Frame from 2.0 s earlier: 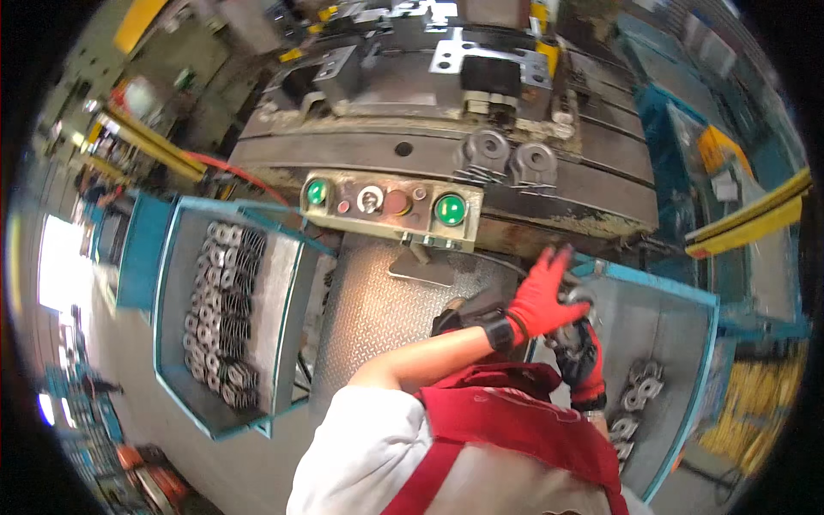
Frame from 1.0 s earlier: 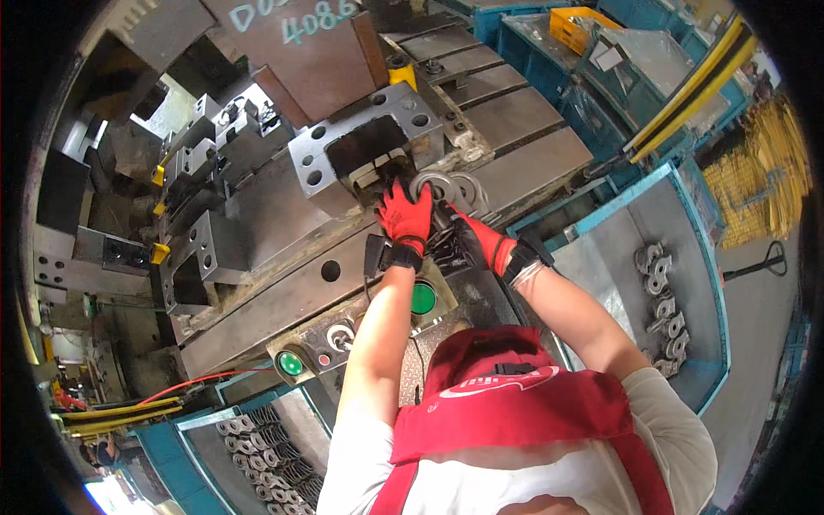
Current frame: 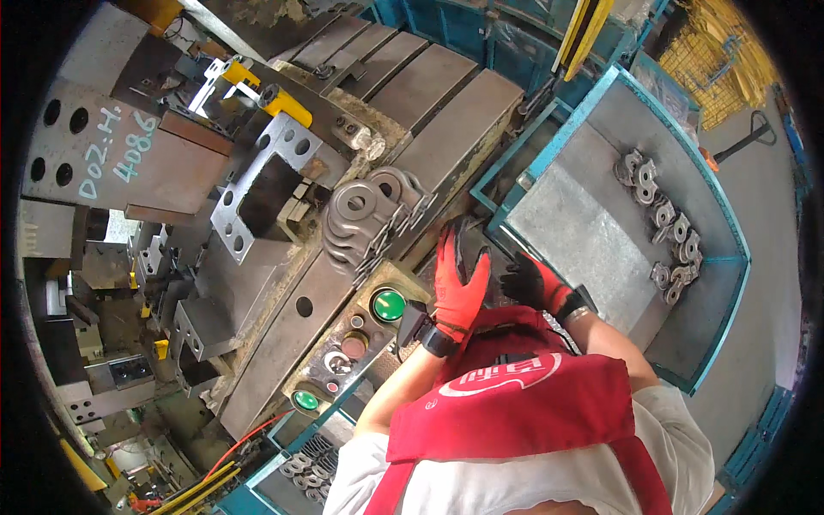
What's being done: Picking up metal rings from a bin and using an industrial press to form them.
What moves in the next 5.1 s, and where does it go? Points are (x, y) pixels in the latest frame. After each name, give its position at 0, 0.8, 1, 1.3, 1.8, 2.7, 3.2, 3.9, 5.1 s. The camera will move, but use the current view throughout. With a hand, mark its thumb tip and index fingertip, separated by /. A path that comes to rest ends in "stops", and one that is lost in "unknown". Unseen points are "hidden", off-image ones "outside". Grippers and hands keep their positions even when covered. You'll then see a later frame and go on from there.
metal ring: (357, 206) (371, 198) (359, 201) (327, 290) (319, 285) hidden hidden hidden hidden
stack of metal rings: hidden hidden hidden hidden hidden (633, 159) (633, 159) (633, 159) (583, 207)
left hand: (482, 257)/(453, 226) (354, 197)/(340, 211) (346, 211)/(339, 214) (314, 300)/(315, 301) (303, 293)/(287, 295) (536, 140)/(518, 101) (537, 125)/(522, 97) (531, 124)/(524, 98) (577, 216)/(573, 213)
right hand: (526, 254)/(508, 262) (394, 215)/(404, 187) (395, 205)/(398, 183) (436, 202)/(430, 187) (505, 243)/(507, 237) (624, 247)/(618, 254) (633, 170)/(642, 177) (641, 165)/(640, 160) (588, 200)/(592, 201)

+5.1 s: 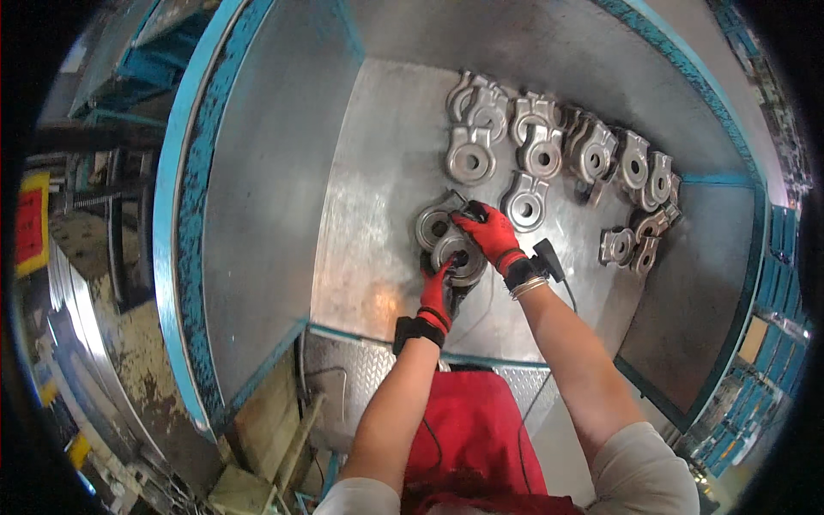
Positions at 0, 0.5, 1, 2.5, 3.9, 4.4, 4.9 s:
stack of metal rings: (449, 245) (420, 284) (418, 272) outside (138, 484) (144, 488) (144, 488)
metal ring: hidden hidden (414, 261) outside (126, 434) (120, 416) (111, 412)
left hand: (449, 259)/(443, 246) (427, 306)/(406, 294) (410, 262)/(396, 255) outside/(184, 490) (194, 492)/(169, 479) (192, 499)/(167, 483) outside/(202, 507)
right hand: (457, 223)/(469, 207) (444, 281)/(454, 271) (438, 253)/(460, 253) outside (154, 457)/(114, 417) (145, 451)/(110, 385) (134, 438)/(97, 383)

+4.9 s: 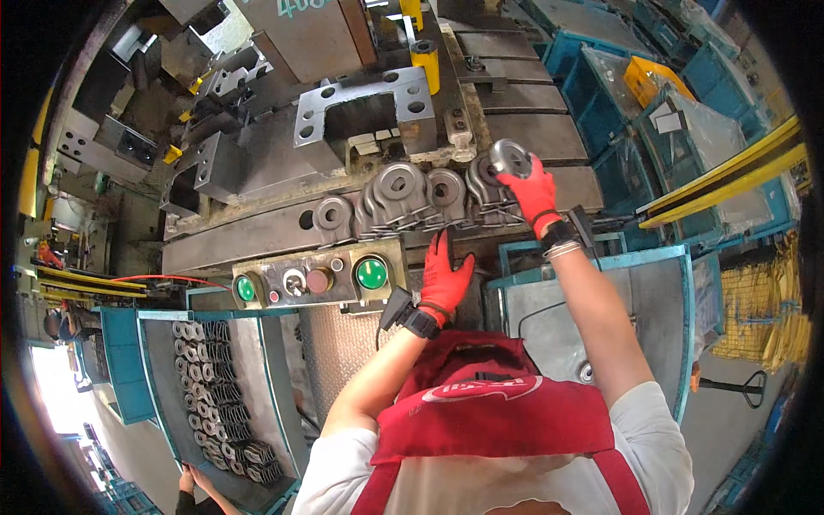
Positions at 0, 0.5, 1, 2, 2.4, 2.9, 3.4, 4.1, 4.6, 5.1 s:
metal ring: (511, 160) (500, 165) (529, 163) (304, 327) (286, 283) (241, 89) (286, 47) hidden hidden (279, 48)
left hand: (472, 258)/(445, 228) (482, 265)/(459, 239) (430, 312)/(402, 298) (298, 320)/(306, 306) (279, 315)/(280, 290) (225, 293)/(233, 282) (216, 286)/(226, 280) (232, 288)/(240, 280) (228, 298)/(231, 296) (274, 299)/(259, 297)
right hand: (500, 178)/(531, 156) (483, 189)/(522, 160) (532, 158)/(522, 157) (323, 362)/(314, 301) (305, 317)/(303, 251) (238, 112)/(273, 69) (280, 46)/(318, 14) (310, 54)/(322, 50) (272, 61)/(306, 32) (372, 243)/(400, 224)

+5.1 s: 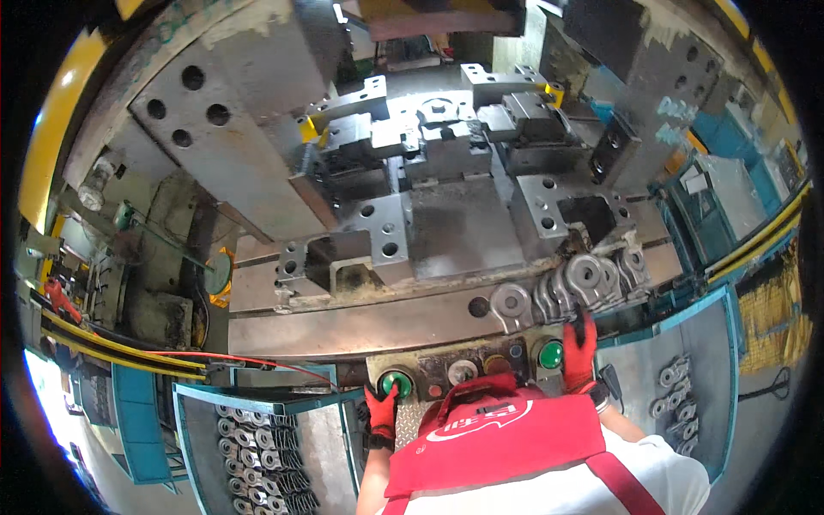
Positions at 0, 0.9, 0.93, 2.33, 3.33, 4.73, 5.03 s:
metal ring: (438, 109) (438, 109) (438, 109) (435, 110) (374, 335) (344, 326) (344, 326)
left hand: (395, 387)/(364, 384) (387, 387)/(363, 382) (387, 386)/(364, 381) (457, 115)/(421, 103) (398, 354)/(347, 333) (363, 385)/(328, 379) (358, 382)/(326, 381)
right hand: (563, 326)/(582, 307) (539, 362)/(558, 340) (540, 362)/(559, 340) (560, 388)/(567, 384) (581, 292)/(601, 253) (432, 122)/(437, 120) (413, 123)/(441, 106)

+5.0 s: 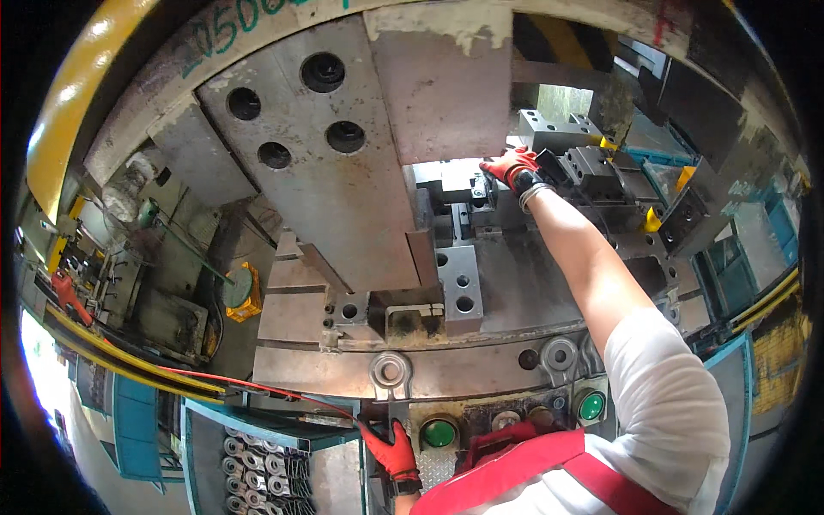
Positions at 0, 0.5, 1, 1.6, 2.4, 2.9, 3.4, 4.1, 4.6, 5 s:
metal ring: hidden (507, 157) (507, 157) (507, 157) (507, 157) (496, 152) (537, 172) (386, 365) (392, 370) (392, 370)
metal ring: hidden (630, 332) (630, 332) (630, 332) (630, 332) (630, 332) (630, 333) (638, 343) (533, 173) (503, 148)
left hand: (396, 426)/(361, 422) (413, 437)/(394, 433) (421, 430)/(391, 425) (421, 429)/(394, 423) (506, 346)/(488, 322) (516, 165)/(475, 140) (552, 213)/(515, 179) (409, 381)/(357, 360) (403, 386)/(354, 372) (390, 413)/(347, 403)
right hand: (480, 168)/(506, 152) (590, 384)/(612, 357) (571, 414)/(603, 394) (571, 412)/(601, 393) (571, 412)/(601, 391) (583, 417)/(602, 403) (623, 356)/(652, 328) (631, 366)/(652, 327) (531, 199)/(560, 156) (494, 159)/(507, 159)

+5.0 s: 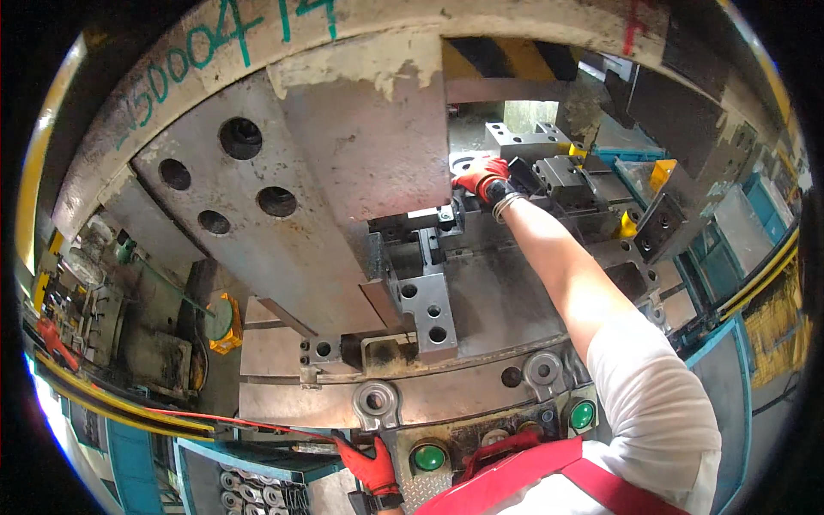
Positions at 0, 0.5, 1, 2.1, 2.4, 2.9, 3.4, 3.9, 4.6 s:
metal ring: (469, 166) (471, 170) (473, 175) (473, 175) (473, 175) (473, 175) (468, 174) (465, 155) (377, 408)
left hand: (378, 442)/(334, 435) (375, 445)/(338, 442) (380, 464)/(363, 462) (416, 454)/(379, 453) (415, 453)/(380, 451) (445, 442)/(415, 437) (483, 182)/(435, 159) (485, 173)/(430, 150) (407, 427)/(349, 411)
right hand: (460, 178)/(474, 177) (451, 188)/(465, 178) (518, 363)/(534, 318) (565, 421)/(591, 397) (564, 420)/(591, 396) (564, 420)/(590, 397) (563, 425)/(590, 403) (594, 396)/(612, 378) (587, 357)/(615, 324)

